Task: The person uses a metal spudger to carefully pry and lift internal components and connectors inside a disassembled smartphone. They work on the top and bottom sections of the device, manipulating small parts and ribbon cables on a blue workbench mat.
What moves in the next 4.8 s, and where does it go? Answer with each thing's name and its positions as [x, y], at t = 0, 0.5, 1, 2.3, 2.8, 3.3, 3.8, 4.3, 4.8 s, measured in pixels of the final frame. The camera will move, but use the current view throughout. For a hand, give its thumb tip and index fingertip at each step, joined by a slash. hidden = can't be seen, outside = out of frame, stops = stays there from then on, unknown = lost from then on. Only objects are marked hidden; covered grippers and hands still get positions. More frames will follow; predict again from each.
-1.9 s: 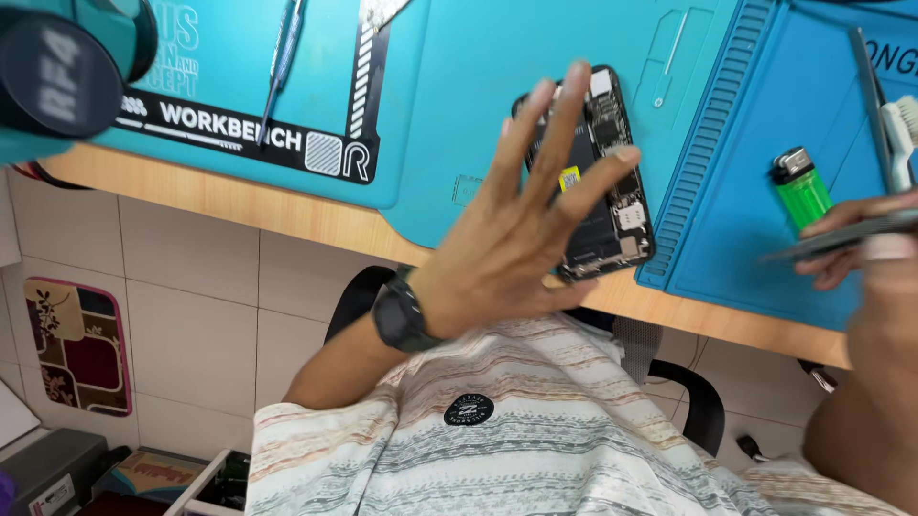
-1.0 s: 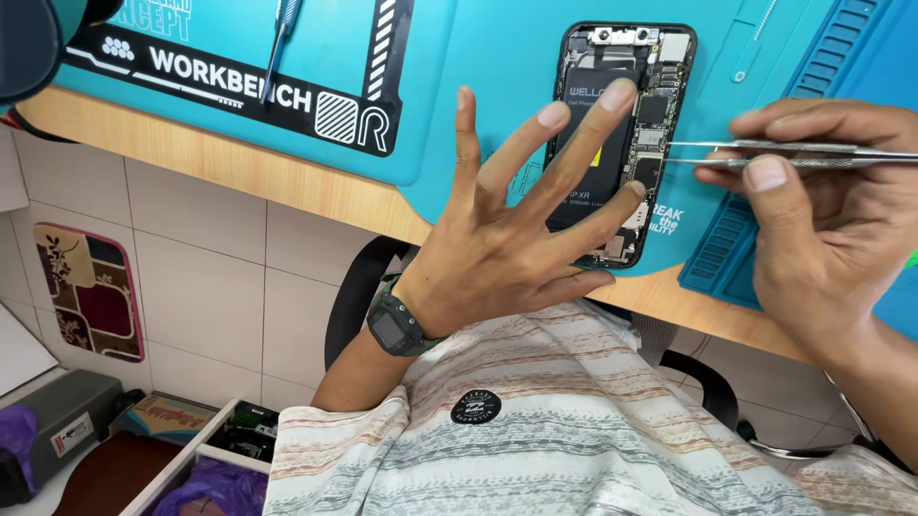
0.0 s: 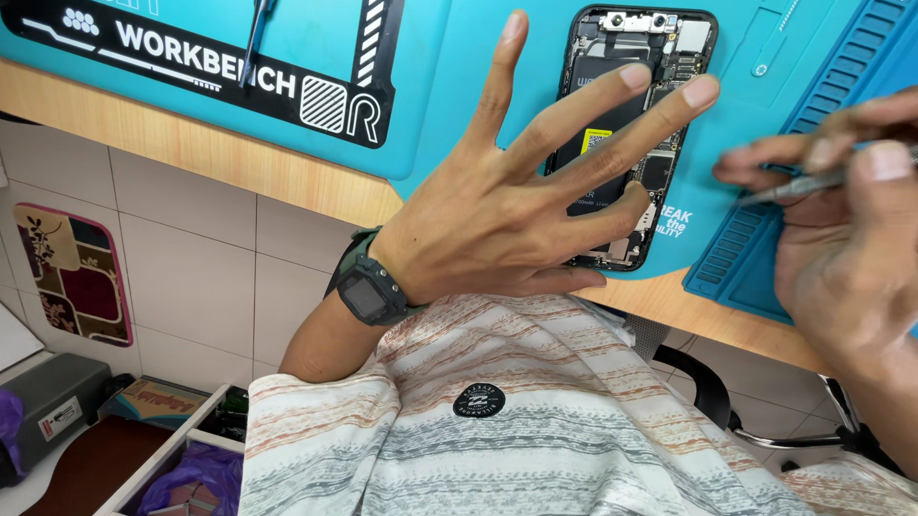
silver metal tweezers: [839, 175] [843, 163] hidden [838, 149] [819, 157] [871, 193] [725, 234] [720, 241] [702, 247]
left hand: [620, 226]/[616, 195] [609, 262]/[628, 192] [612, 295]/[619, 188] [614, 264]/[638, 186] [624, 263]/[637, 185] [615, 269]/[654, 165] [632, 269]/[659, 146] [640, 275]/[649, 155] [616, 272]/[662, 152]
right hand: [873, 153]/[854, 121] [749, 156]/[753, 121] unknown

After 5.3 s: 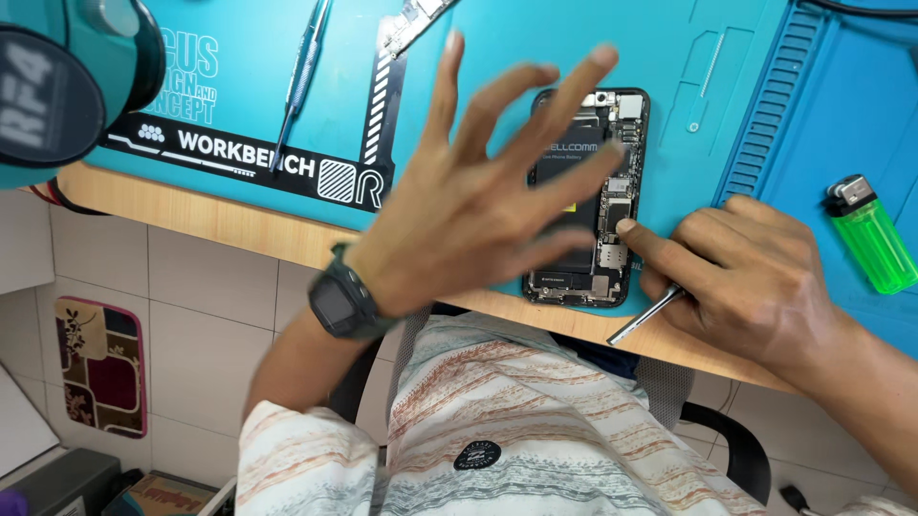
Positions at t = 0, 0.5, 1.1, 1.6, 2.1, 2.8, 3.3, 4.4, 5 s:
silver metal tweezers: [671, 294] [685, 280] [722, 280] [857, 105] [793, 95] [780, 103] stops
left hand: [609, 242]/[609, 157] [629, 101]/[577, 115] [616, 52]/[583, 107] [609, 71]/[589, 112] [609, 66]/[588, 104] [618, 72]/[586, 108] [610, 69]/[586, 107] [620, 91]/[598, 103] [612, 90]/[600, 100]
right hand: [651, 245]/[627, 226] [665, 233]/[641, 212] [694, 244]/[675, 208] [832, 113]/[857, 81] [738, 85]/[783, 74] [720, 99]/[766, 80] [722, 95]/[762, 82] [721, 89]/[765, 87] [718, 86]/[765, 71]

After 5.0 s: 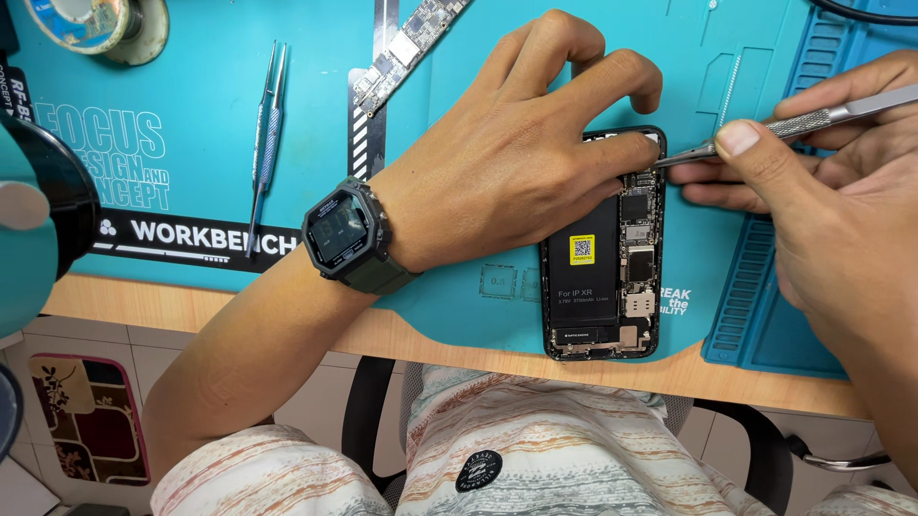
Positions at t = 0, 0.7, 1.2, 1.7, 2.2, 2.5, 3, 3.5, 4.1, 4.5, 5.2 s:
left hand: [628, 138]/[618, 154] [626, 133]/[626, 150] [632, 136]/[627, 151] [633, 147]/[630, 152] [635, 149]/[631, 150] [629, 147]/[633, 152] [630, 130]/[633, 144] [642, 131]/[635, 133] [639, 130]/[638, 131] [634, 129]/[636, 133] [638, 134]/[631, 136]
right hand: [737, 113]/[788, 93] [735, 113]/[792, 101] [730, 115]/[795, 100] [729, 113]/[807, 103] [728, 115]/[810, 101] [735, 118]/[811, 90] [722, 136]/[805, 111] [729, 133]/[802, 113] [727, 133]/[803, 115] [723, 135]/[799, 121] [723, 140]/[798, 108]

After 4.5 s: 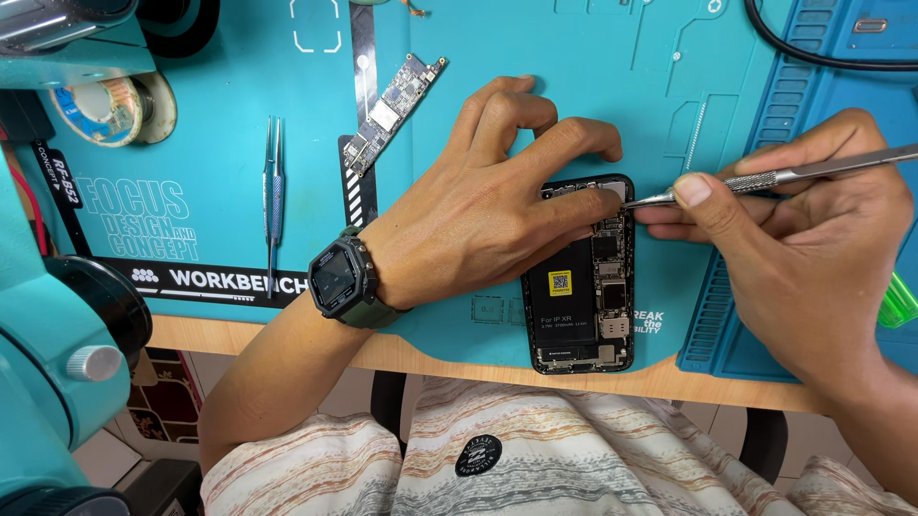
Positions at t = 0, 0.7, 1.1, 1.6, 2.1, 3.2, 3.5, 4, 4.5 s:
silver metal tweezers: [767, 179] [762, 174] [761, 175] [763, 180] [765, 185] [759, 248] [747, 249] [745, 265] [755, 238]
left hand: [599, 192]/[599, 197] [603, 196]/[596, 199] [604, 190]/[596, 195] [602, 193]/[599, 197] [602, 189]/[588, 198] [593, 186]/[570, 213] [596, 188]/[570, 210] [592, 185]/[571, 209] [594, 197]/[592, 213]
right hand: [691, 181]/[759, 174] [691, 186]/[759, 160] [688, 182]/[756, 158] [691, 177]/[751, 162] [695, 175]/[753, 171] [701, 239]/[724, 246] [679, 244]/[742, 229] [671, 247]/[707, 266] [704, 219]/[761, 208]

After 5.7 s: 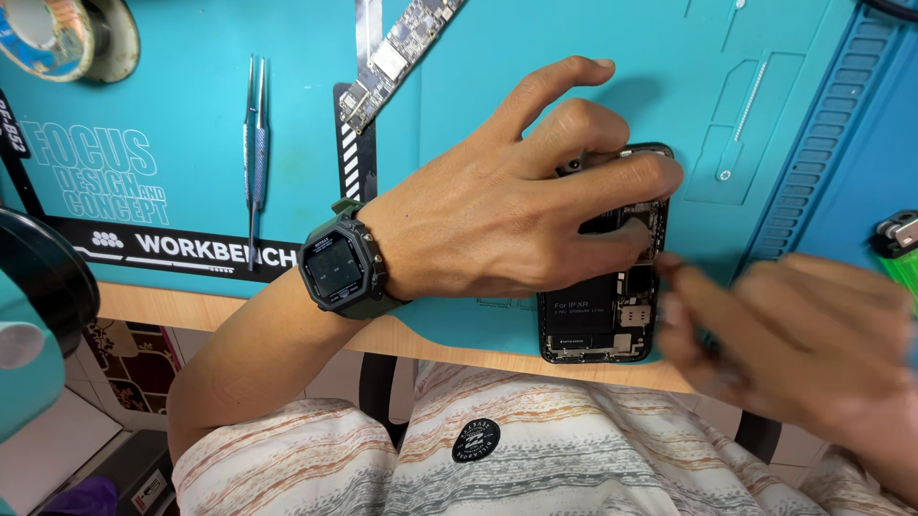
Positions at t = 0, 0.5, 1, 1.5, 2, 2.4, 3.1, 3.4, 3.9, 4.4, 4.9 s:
silver metal tweezers: hidden [836, 149] [794, 179] stops
left hand: [661, 215]/[613, 224] [638, 216]/[576, 251] [629, 227]/[567, 253] [615, 222]/[577, 248] [620, 221]/[589, 237] [618, 217]/[594, 244] [622, 235]/[585, 244] [623, 230]/[594, 243] [635, 234]/[569, 245] [645, 235]/[590, 261] [642, 237]/[583, 268]
right hand: [675, 296]/[678, 283] [833, 157]/[816, 111] [686, 242]/[678, 201] [648, 256]/[657, 201] [655, 251]/[654, 201] [693, 238]/[662, 196] [692, 253]/[674, 204] [664, 240]/[660, 187] [720, 316]/[713, 261] [682, 335]/[665, 294] [670, 329]/[652, 292]

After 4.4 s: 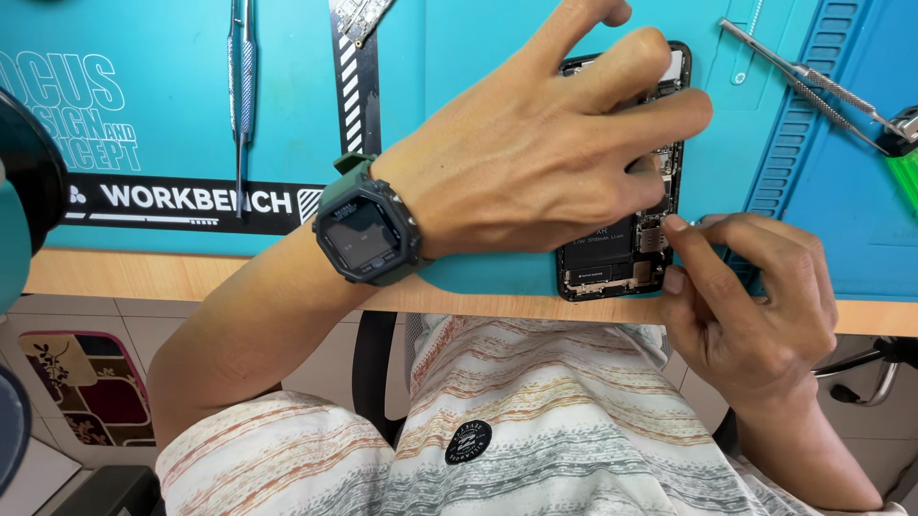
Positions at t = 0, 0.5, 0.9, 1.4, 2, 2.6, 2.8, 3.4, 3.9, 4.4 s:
left hand: [659, 144]/[603, 180] [655, 147]/[596, 189] [650, 130]/[587, 186] [632, 154]/[589, 181] [633, 146]/[583, 188] [646, 159]/[600, 176] [632, 162]/[598, 175] [631, 165]/[614, 167] [636, 167]/[603, 172] [616, 157]/[584, 173]
right hand: [694, 258]/[672, 220] [681, 255]/[659, 221] [650, 274]/[659, 230] [646, 301]/[653, 234] [636, 295]/[658, 227] [622, 298]/[652, 222] [620, 296]/[652, 231] [615, 293]/[658, 219] [627, 299]/[656, 228] [624, 300]/[659, 222]

